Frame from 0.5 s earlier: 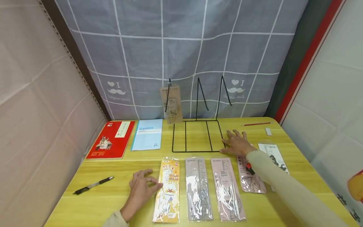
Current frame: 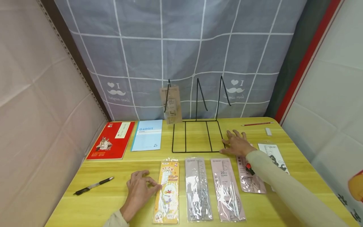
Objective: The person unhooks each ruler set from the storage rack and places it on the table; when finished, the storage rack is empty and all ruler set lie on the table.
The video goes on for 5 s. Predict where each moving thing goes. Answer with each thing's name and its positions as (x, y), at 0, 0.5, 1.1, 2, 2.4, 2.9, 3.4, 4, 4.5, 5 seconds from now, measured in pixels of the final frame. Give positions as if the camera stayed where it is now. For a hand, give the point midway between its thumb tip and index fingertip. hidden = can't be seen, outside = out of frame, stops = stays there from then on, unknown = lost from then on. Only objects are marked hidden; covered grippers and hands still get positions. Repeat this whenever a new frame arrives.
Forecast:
beige 20 cm ruler set with cat picture: (171, 105) (171, 105) (171, 105) (172, 104) (172, 106) (173, 110) (172, 115) (171, 127) (169, 137) (154, 154)
left hand: (159, 190) (163, 169) (164, 123) (166, 106) (165, 108) (167, 113) (165, 118) (163, 131) (160, 143) (144, 157)

